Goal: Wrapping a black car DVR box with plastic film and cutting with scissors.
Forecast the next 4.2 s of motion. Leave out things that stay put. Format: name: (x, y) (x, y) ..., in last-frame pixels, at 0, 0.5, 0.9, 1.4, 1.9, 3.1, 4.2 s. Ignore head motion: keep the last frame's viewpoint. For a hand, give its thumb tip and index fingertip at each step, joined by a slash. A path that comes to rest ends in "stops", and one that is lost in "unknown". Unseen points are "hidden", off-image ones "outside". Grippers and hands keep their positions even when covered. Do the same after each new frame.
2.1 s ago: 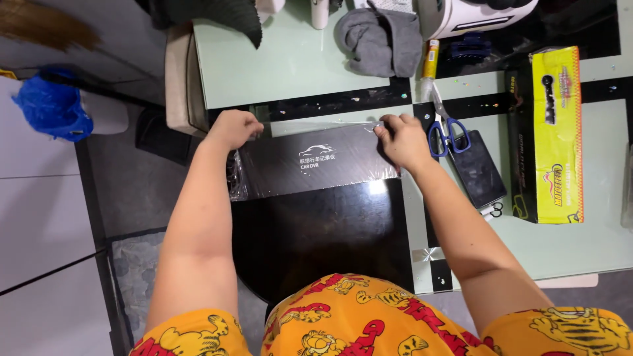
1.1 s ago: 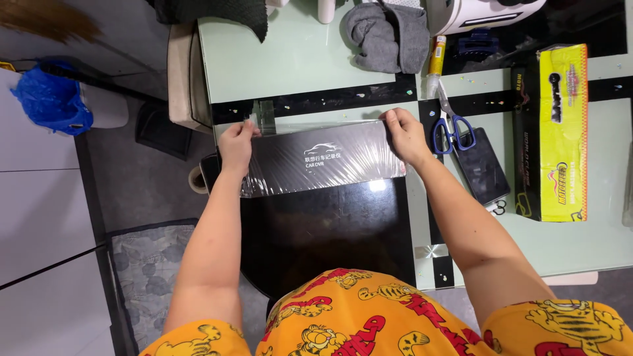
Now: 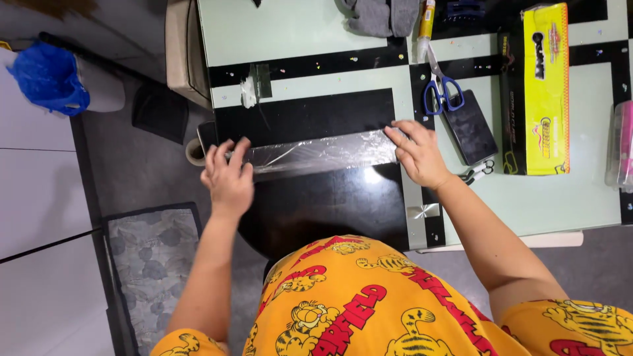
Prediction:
black car DVR box in plastic film: (318, 157) (320, 160) (326, 148) (332, 164) (331, 247) (333, 273) (328, 290)
left hand: (249, 167)/(242, 140) (341, 186)/(323, 132) (266, 156)/(247, 128) (270, 197)/(270, 189) (326, 266)/(285, 198) (324, 266)/(314, 261) (338, 306)/(327, 309)
right hand: (399, 151)/(387, 131) (401, 155)/(395, 131) (402, 113)/(397, 110) (399, 145)/(395, 93) (355, 259)/(332, 218) (361, 252)/(375, 259) (352, 284)/(354, 300)

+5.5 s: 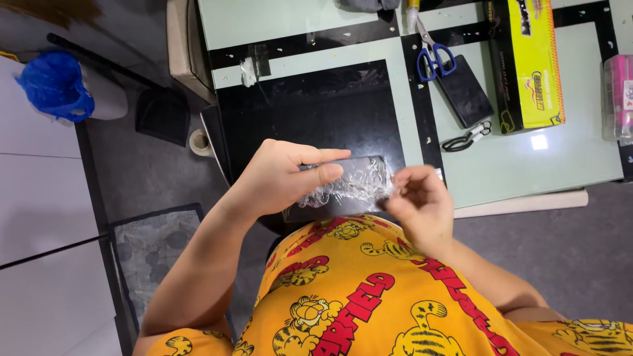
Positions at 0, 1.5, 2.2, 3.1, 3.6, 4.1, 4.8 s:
black car DVR box in plastic film: (341, 186) (294, 157) (247, 191) (342, 173) (361, 177) (363, 174) (373, 173)
left hand: (340, 175)/(347, 157) (280, 128)/(253, 90) (141, 212)/(157, 187) (306, 173)/(291, 127) (361, 190)/(350, 163) (357, 184)/(345, 167) (363, 172)/(353, 171)
right hand: (392, 195)/(399, 177) (375, 165)/(369, 152) (306, 160)/(301, 137) (347, 198)/(329, 130) (383, 182)/(373, 143) (389, 188)/(386, 177) (401, 170)/(407, 165)

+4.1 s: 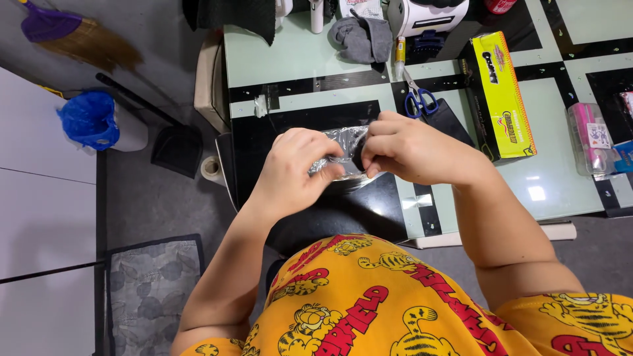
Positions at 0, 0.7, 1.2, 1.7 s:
black car DVR box in plastic film: (348, 162) (356, 161) (358, 162) (364, 166)
left hand: (343, 170)/(333, 155) (348, 162)/(340, 158) (354, 166)/(360, 148) (359, 168)/(356, 165)
right hand: (371, 176)/(367, 165) (380, 161)/(383, 153) (375, 155)/(378, 152) (370, 160)/(373, 145)

